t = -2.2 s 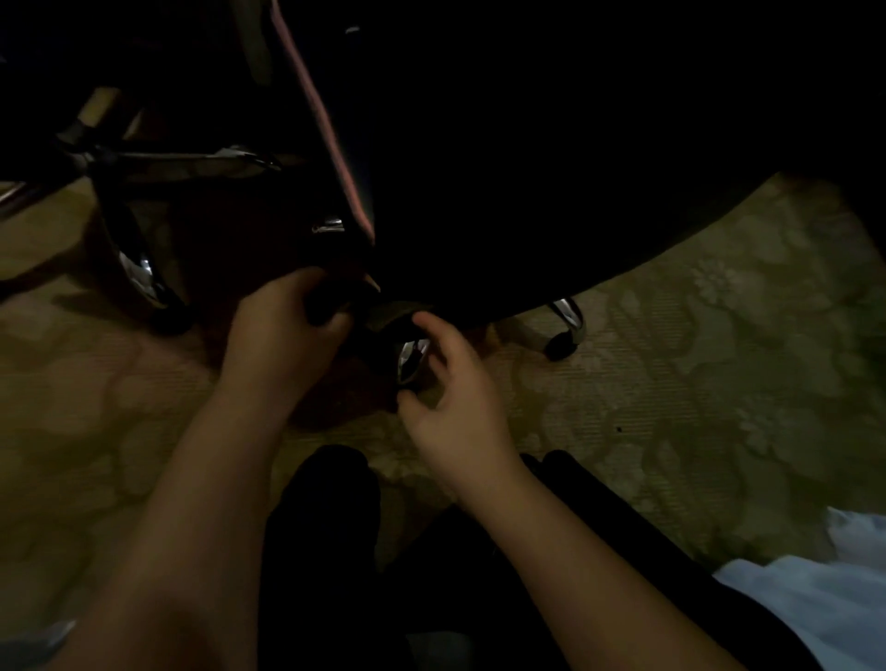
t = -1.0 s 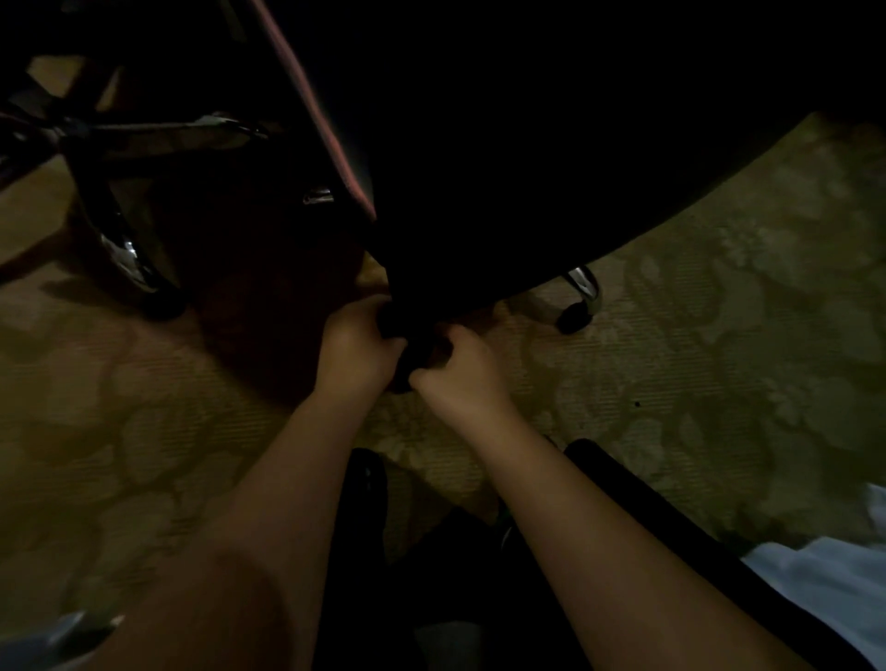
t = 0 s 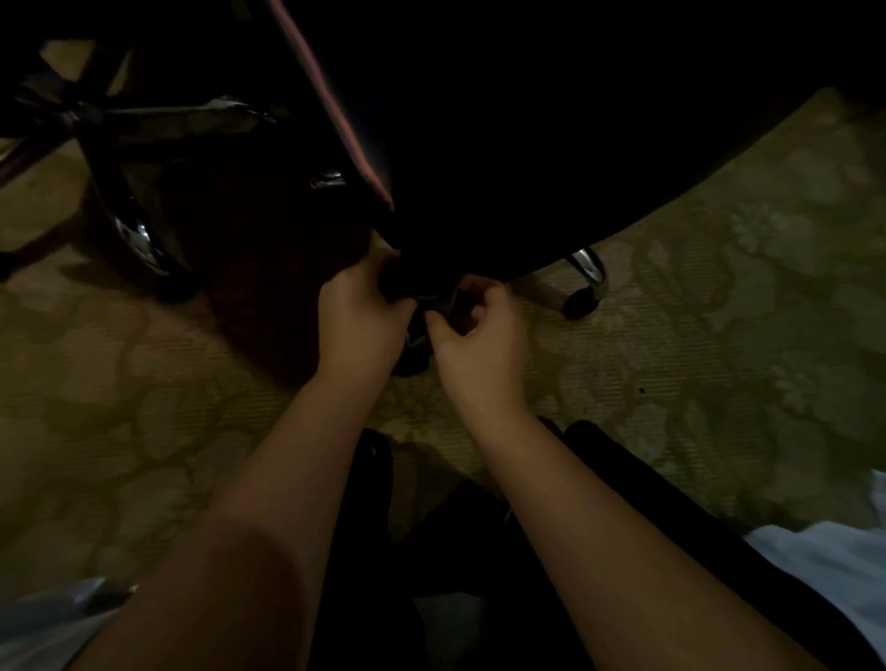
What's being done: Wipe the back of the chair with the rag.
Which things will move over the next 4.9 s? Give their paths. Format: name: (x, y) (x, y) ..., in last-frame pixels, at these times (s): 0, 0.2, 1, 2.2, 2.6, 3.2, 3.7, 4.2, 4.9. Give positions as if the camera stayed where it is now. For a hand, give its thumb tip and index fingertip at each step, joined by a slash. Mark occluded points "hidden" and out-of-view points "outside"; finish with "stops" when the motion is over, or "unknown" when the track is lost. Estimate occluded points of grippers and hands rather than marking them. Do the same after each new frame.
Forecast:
black swivel chair with pink stitching: (536, 113) (537, 113) (539, 111) (523, 98) (499, 88) (493, 90) (501, 82) outside hidden
dark olive rag: (436, 297) (441, 298) (445, 304) (484, 286) (481, 278) (491, 267) (505, 250) (807, 215) hidden
left hand: (408, 284)/(409, 251) (415, 293)/(411, 259) (425, 298)/(408, 296) (390, 272)/(389, 300) (391, 280)/(389, 296) (405, 268)/(398, 249) (418, 268)/(403, 245) (452, 226)/(444, 166) unknown
right hand: (427, 310)/(451, 281) (434, 311)/(455, 286) (427, 317)/(457, 280) (481, 294)/(505, 274) (474, 288)/(490, 273) (487, 282)/(486, 273) (497, 276)/(497, 267) (787, 223)/(827, 189) unknown

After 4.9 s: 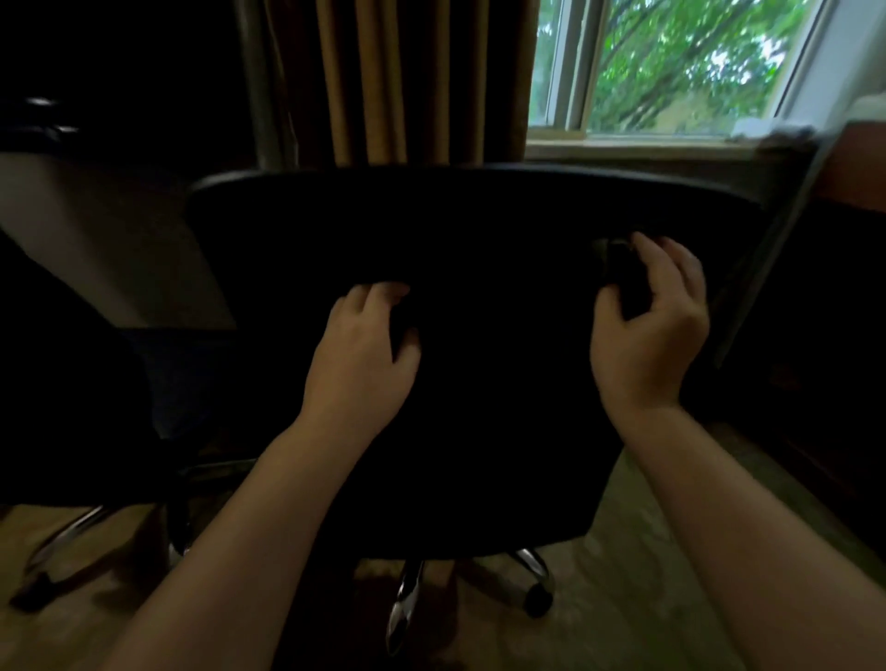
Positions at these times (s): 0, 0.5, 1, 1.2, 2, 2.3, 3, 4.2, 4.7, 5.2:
black swivel chair with pink stitching: (464, 380) (455, 389) (453, 404) (454, 438) outside outside outside outside outside outside
dark olive rag: (623, 274) (515, 185) (692, 191) (727, 204) outside outside (482, 313) (233, 323) (230, 305) outside
left hand: (411, 322)/(404, 279) (380, 231)/(374, 161) (374, 214)/(361, 182) (374, 224)/(358, 192) (317, 289)/(298, 235) (336, 326)/(315, 253) (35, 279)/(109, 262) outside outside (504, 290)/(425, 289)
right hand: (619, 282)/(636, 237) (531, 226)/(512, 192) (650, 174)/(655, 165) (669, 180)/(673, 180) (857, 191)/(864, 203) (772, 183)/(760, 207) (325, 367)/(345, 250) outside outside outside

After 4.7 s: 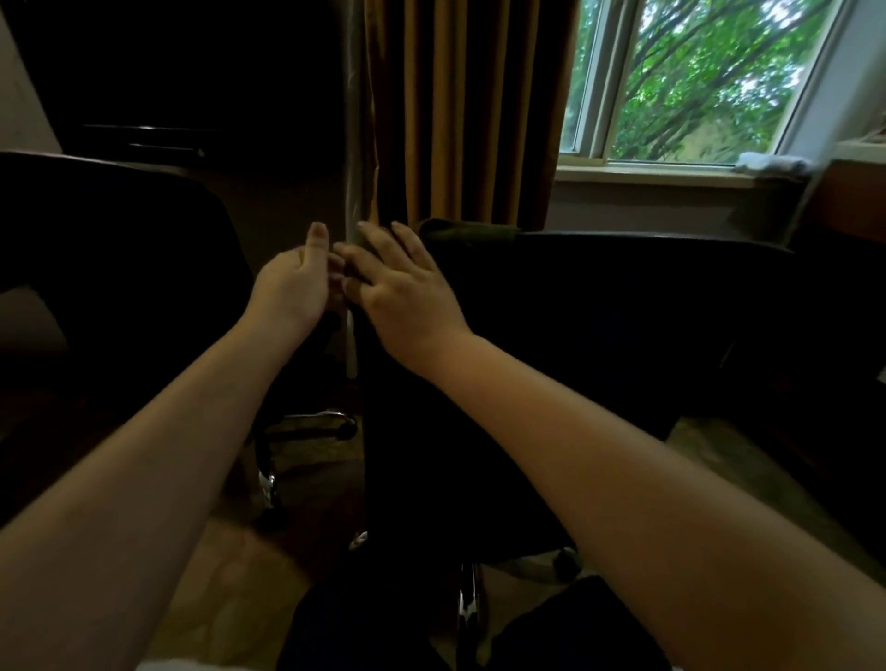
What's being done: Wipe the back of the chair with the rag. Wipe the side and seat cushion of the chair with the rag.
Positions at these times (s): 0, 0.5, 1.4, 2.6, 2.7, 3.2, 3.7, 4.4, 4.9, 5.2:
black swivel chair with pink stitching: (519, 408) (537, 404) (515, 401) (459, 406) (462, 405) (513, 417) (581, 413) (514, 343) (498, 368) (484, 354)
dark olive rag: (443, 249) (749, 261) (708, 262) (580, 331) (572, 340) (597, 322) (642, 319) (558, 255) (501, 267) (466, 268)
left hand: (317, 217)/(345, 262) (547, 243)/(514, 247) (484, 209)/(441, 221) (427, 223)/(416, 250) (429, 222)/(422, 249) (486, 216)/(482, 241) (512, 217)/(521, 238) (412, 198)/(433, 239) (431, 196)/(447, 231) (422, 190)/(438, 230)
right hand: (362, 295)/(341, 270) (756, 282)/(739, 237) (711, 267)/(681, 247) (595, 271)/(574, 268) (587, 276)/(565, 273) (620, 253)/(596, 248) (664, 257)/(643, 253) (570, 209)/(553, 206) (514, 217)/(493, 218) (458, 248)/(453, 229)

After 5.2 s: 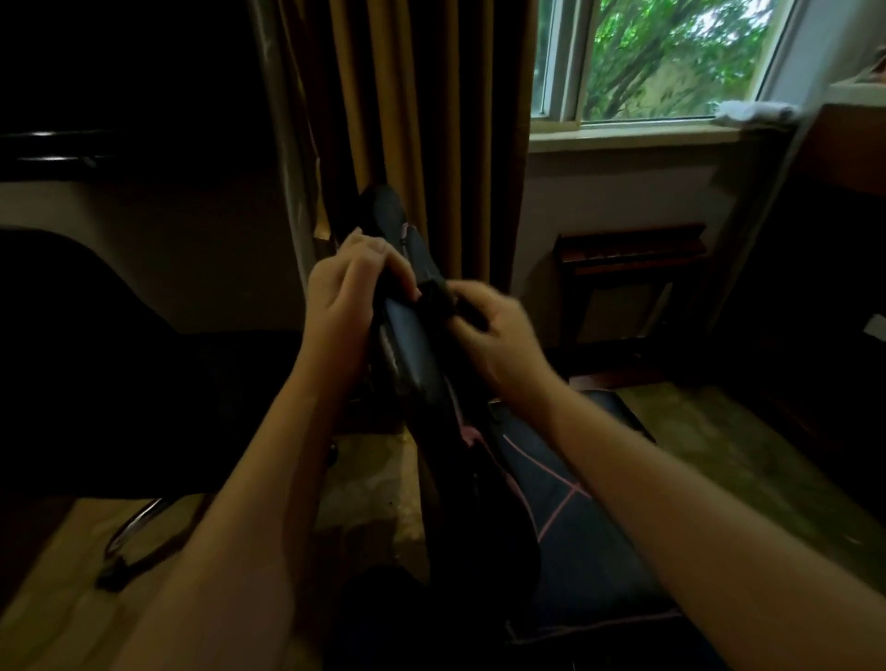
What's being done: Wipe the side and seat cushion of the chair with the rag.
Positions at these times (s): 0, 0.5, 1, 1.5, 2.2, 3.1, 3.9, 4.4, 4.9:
black swivel chair with pink stitching: (498, 491) (493, 484) (477, 457) (483, 441) (480, 415) (489, 414) hidden hidden (478, 396)
dark olive rag: (454, 339) (447, 369) (438, 349) (446, 367) (437, 337) (453, 348) (415, 350) (402, 279) (404, 284)
left hand: (377, 247)/(408, 298) (352, 246)/(398, 289) (345, 255)/(392, 295) (352, 259)/(401, 300) (344, 262)/(397, 296) (360, 253)/(410, 282) unknown
right hand: (440, 314)/(428, 283) (442, 336)/(418, 346) (425, 317)/(412, 304) (441, 341)/(418, 330) (431, 316)/(415, 312) (437, 324)/(422, 310) (423, 339)/(385, 340) (395, 268)/(373, 242) (406, 309)/(380, 256)

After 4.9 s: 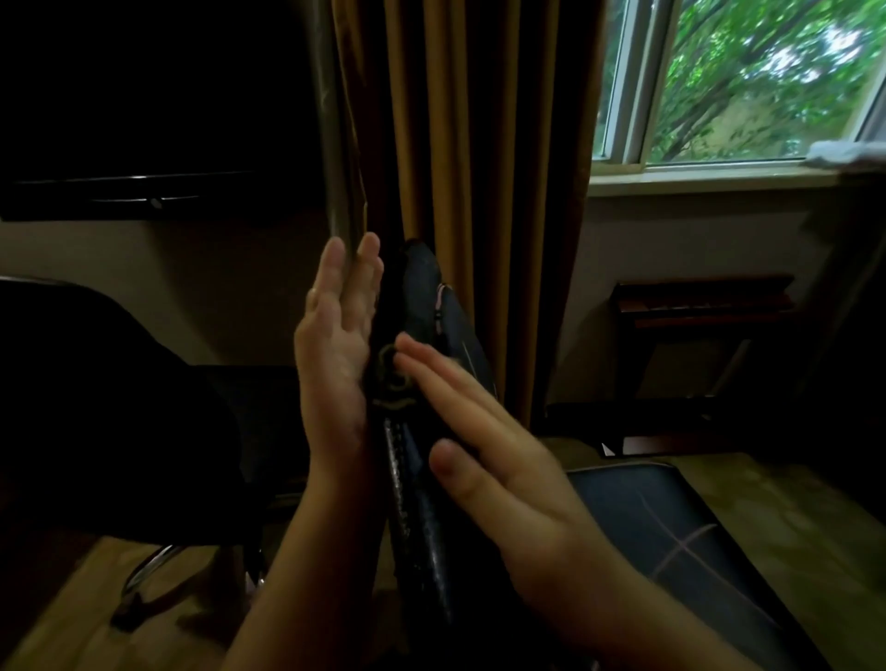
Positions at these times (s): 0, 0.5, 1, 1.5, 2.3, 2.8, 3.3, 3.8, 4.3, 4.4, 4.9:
black swivel chair with pink stitching: (519, 553) (548, 593) (531, 582) (538, 614) (527, 615) (510, 568) (510, 569) (508, 568) (505, 591) (504, 598) (502, 610)
dark olive rag: (422, 401) (470, 406) (478, 453) (471, 407) (468, 401) (475, 472) (441, 495) (440, 452) (452, 463) (453, 464) (440, 537)
left hand: (325, 289)/(356, 245) (378, 318)/(446, 381) (366, 326)/(424, 381) (363, 329)/(427, 385) (391, 278)/(415, 339) (429, 308)/(411, 266) (432, 301)/(405, 263) (428, 296)/(405, 257) (443, 324)/(439, 313) (434, 347)/(445, 323) (438, 346)/(448, 326)
right hand: (421, 443)/(394, 357) (455, 387)/(438, 335) (472, 432)/(451, 397) (471, 388)/(448, 369) (460, 389)/(438, 363) (477, 474)/(464, 399) (435, 504)/(419, 446) (435, 426)/(425, 410) (448, 452)/(435, 414) (449, 455)/(429, 409) (430, 516)/(423, 488)

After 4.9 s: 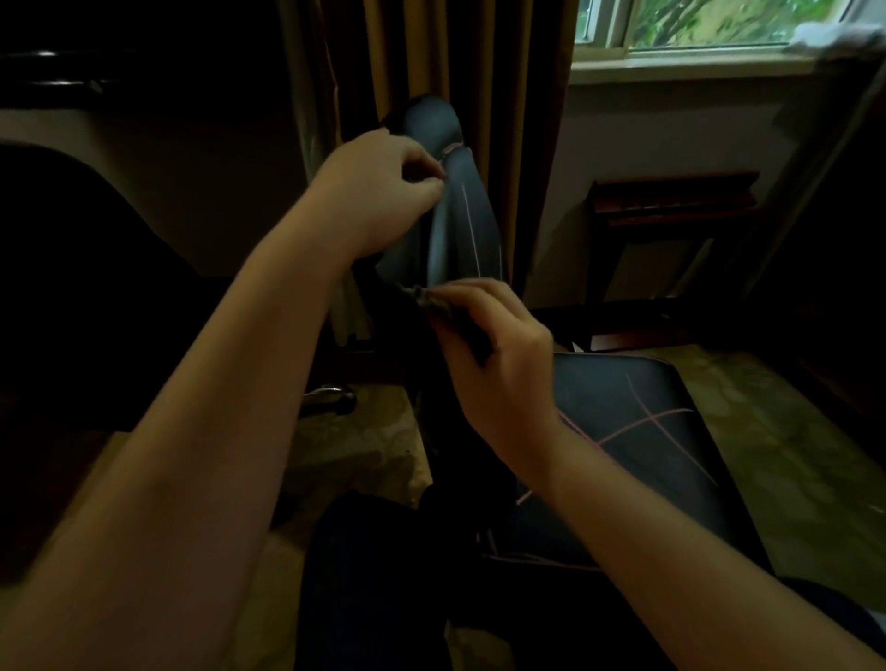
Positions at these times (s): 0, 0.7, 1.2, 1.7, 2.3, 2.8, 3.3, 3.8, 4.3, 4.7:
dark olive rag: (450, 332) (437, 385) (436, 389) (442, 385) (468, 379) (459, 365) (454, 359) (446, 338) (449, 335) (494, 373)
left hand: (441, 174)/(447, 162) (440, 172)/(445, 162) (438, 166)/(441, 162) (376, 203)/(408, 264) (362, 202)/(405, 255) (361, 203)/(404, 262) (362, 205)/(408, 257) (361, 207)/(404, 260) (360, 201)/(407, 256) (354, 201)/(409, 247)
right hand: (441, 316)/(434, 295) (445, 346)/(430, 332) (443, 362)/(431, 346) (443, 377)/(438, 344) (467, 368)/(460, 352) (462, 353)/(452, 335) (451, 365)/(443, 327) (437, 328)/(430, 301) (436, 335)/(435, 303) (476, 364)/(471, 341)

